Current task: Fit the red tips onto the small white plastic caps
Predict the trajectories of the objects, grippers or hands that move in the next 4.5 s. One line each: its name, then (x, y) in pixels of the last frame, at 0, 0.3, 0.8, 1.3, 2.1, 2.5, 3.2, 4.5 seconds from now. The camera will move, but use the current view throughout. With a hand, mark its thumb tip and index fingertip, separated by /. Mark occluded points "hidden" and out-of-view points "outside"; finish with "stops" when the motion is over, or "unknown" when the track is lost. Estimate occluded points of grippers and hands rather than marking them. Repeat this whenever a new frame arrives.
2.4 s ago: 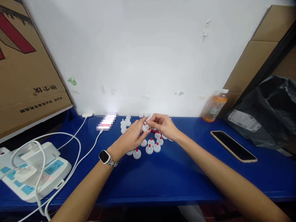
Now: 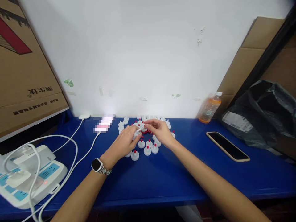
small white plastic cap: hidden hidden hidden hidden (123, 124) (118, 127) (129, 130) (140, 134)
left hand: (142, 135)/(141, 133) (143, 136)/(143, 131) (142, 137)/(143, 133) (138, 135)/(134, 121) (118, 134)/(117, 136) (114, 134)/(114, 136) (133, 133)/(133, 130) (143, 138)/(144, 131)
right hand: (145, 125)/(144, 124) (142, 127)/(145, 128) (141, 131)/(145, 133) (134, 127)/(138, 128) (126, 124)/(126, 122) (116, 130)/(117, 125) (142, 132)/(142, 133) (142, 130)/(145, 132)

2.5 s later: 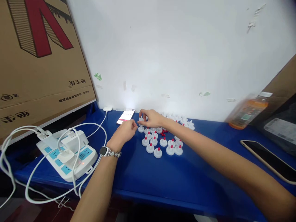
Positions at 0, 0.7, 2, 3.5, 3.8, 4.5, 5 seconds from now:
small white plastic cap: (141, 121) (154, 125) (165, 130) hidden hidden hidden hidden
small white plastic cap: hidden hidden hidden (144, 118) (151, 119) (161, 127) (164, 126)
small red tip: hidden hidden hidden hidden hidden (165, 131) (170, 121)
left hand: (137, 127)/(136, 129) (159, 128)/(157, 125) (170, 135)/(170, 127) (143, 123)/(144, 124) (155, 122)/(150, 110) (163, 129)/(161, 128) (167, 131)/(167, 124)
right hand: (139, 124)/(139, 119) (166, 128)/(166, 130) (171, 127)/(172, 129) (145, 115)/(145, 115) (152, 115)/(151, 116) (168, 135)/(167, 136) (171, 122)/(172, 123)

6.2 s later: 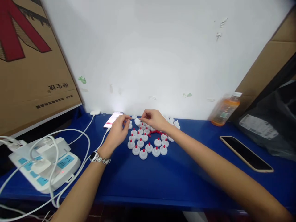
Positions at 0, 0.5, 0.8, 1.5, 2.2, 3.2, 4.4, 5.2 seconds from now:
small white plastic cap: (130, 126) (130, 126) (127, 125) (143, 130) (147, 131) (151, 140) hidden hidden
small white plastic cap: (129, 122) (129, 122) (129, 122) (129, 122) (129, 122) hidden (140, 127) (145, 130)
left hand: (131, 120)/(132, 119) (122, 127)/(124, 127) (127, 126)/(125, 122) (145, 133)/(146, 131) (150, 135)/(152, 130) (134, 123)/(136, 122) (144, 131)/(143, 126) (148, 133)/(149, 128)
right hand: (142, 120)/(143, 121) (132, 123)/(134, 122) (128, 122)/(129, 122) (151, 136)/(152, 137) (149, 127)/(154, 129) (152, 137)/(151, 137) (151, 128)/(150, 130) (155, 127)/(155, 126)

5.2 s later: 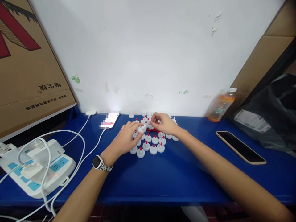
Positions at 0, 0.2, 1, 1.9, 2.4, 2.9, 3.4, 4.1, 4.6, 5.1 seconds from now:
small white plastic cap: (142, 129) (145, 129) (150, 129) (158, 128) (163, 123) (160, 122) (173, 140) hidden hidden hidden
small white plastic cap: hidden hidden hidden hidden hidden hidden hidden (151, 116) (146, 124) (149, 125)
left hand: (144, 132)/(145, 127) (147, 134)/(149, 126) (152, 134)/(152, 119) (159, 134)/(162, 116) (163, 128)/(164, 112) (162, 126)/(161, 114) (154, 123)/(156, 122) (143, 124)/(144, 121) (148, 126)/(149, 123) (151, 129)/(152, 126)
right hand: (152, 125)/(151, 124) (153, 125)/(154, 124) (154, 124)/(157, 127) (160, 124)/(163, 128) (165, 117)/(168, 123) (163, 118)/(167, 122) (172, 138)/(171, 137) (153, 115)/(152, 115) (156, 127)/(157, 128) (158, 128)/(157, 128)

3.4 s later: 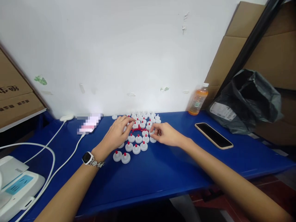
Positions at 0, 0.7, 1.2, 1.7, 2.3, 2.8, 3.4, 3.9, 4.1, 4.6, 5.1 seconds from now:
small white plastic cap: hidden (134, 116) (126, 125) (129, 126) (132, 130) (143, 126) (149, 117) (139, 118) (141, 119) (156, 125) hidden
left hand: (133, 124)/(136, 122) (123, 125)/(125, 123) (128, 127)/(130, 123) (131, 129)/(132, 126) (137, 134)/(138, 127) (146, 132)/(147, 117) (149, 109)/(151, 124) (136, 112)/(141, 124) unknown
right hand: (153, 137)/(152, 135) (136, 114)/(135, 115) (138, 127)/(139, 128) (140, 127)/(140, 128) (137, 126)/(139, 126) (145, 122)/(149, 124) (152, 113)/(155, 118) (144, 115)/(147, 119) (144, 117)/(148, 121) (158, 122)/(157, 122) (139, 115)/(142, 117)

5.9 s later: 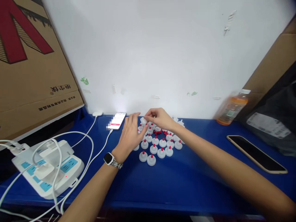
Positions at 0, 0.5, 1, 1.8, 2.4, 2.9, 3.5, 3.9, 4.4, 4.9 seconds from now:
small white plastic cap: (143, 121) (161, 124) (160, 126) (164, 126) (169, 126) (185, 124) hidden hidden hidden hidden
small white plastic cap: hidden hidden hidden hidden hidden hidden (177, 122) (166, 124) (162, 129) (162, 128)
small red tip: hidden hidden (166, 130) (171, 124) hidden hidden hidden hidden hidden hidden
small red tip: hidden hidden hidden hidden hidden hidden hidden hidden (168, 131) (168, 120)
left hand: (147, 125)/(143, 115) (165, 126)/(164, 121) (163, 130)/(163, 125) (168, 131)/(166, 124) (173, 129)/(171, 122) (175, 128)/(174, 125) (176, 124)/(175, 125) (171, 127)/(169, 121) (166, 134)/(164, 129) (165, 132)/(164, 129)
right hand: (145, 117)/(145, 118) (176, 132)/(175, 135) (169, 133)/(168, 135) (174, 121)/(174, 124) (176, 122)/(180, 125) (190, 123)/(189, 123) (178, 121)/(179, 121) (173, 120)/(171, 121) (172, 133)/(171, 133) (168, 120)/(169, 121)

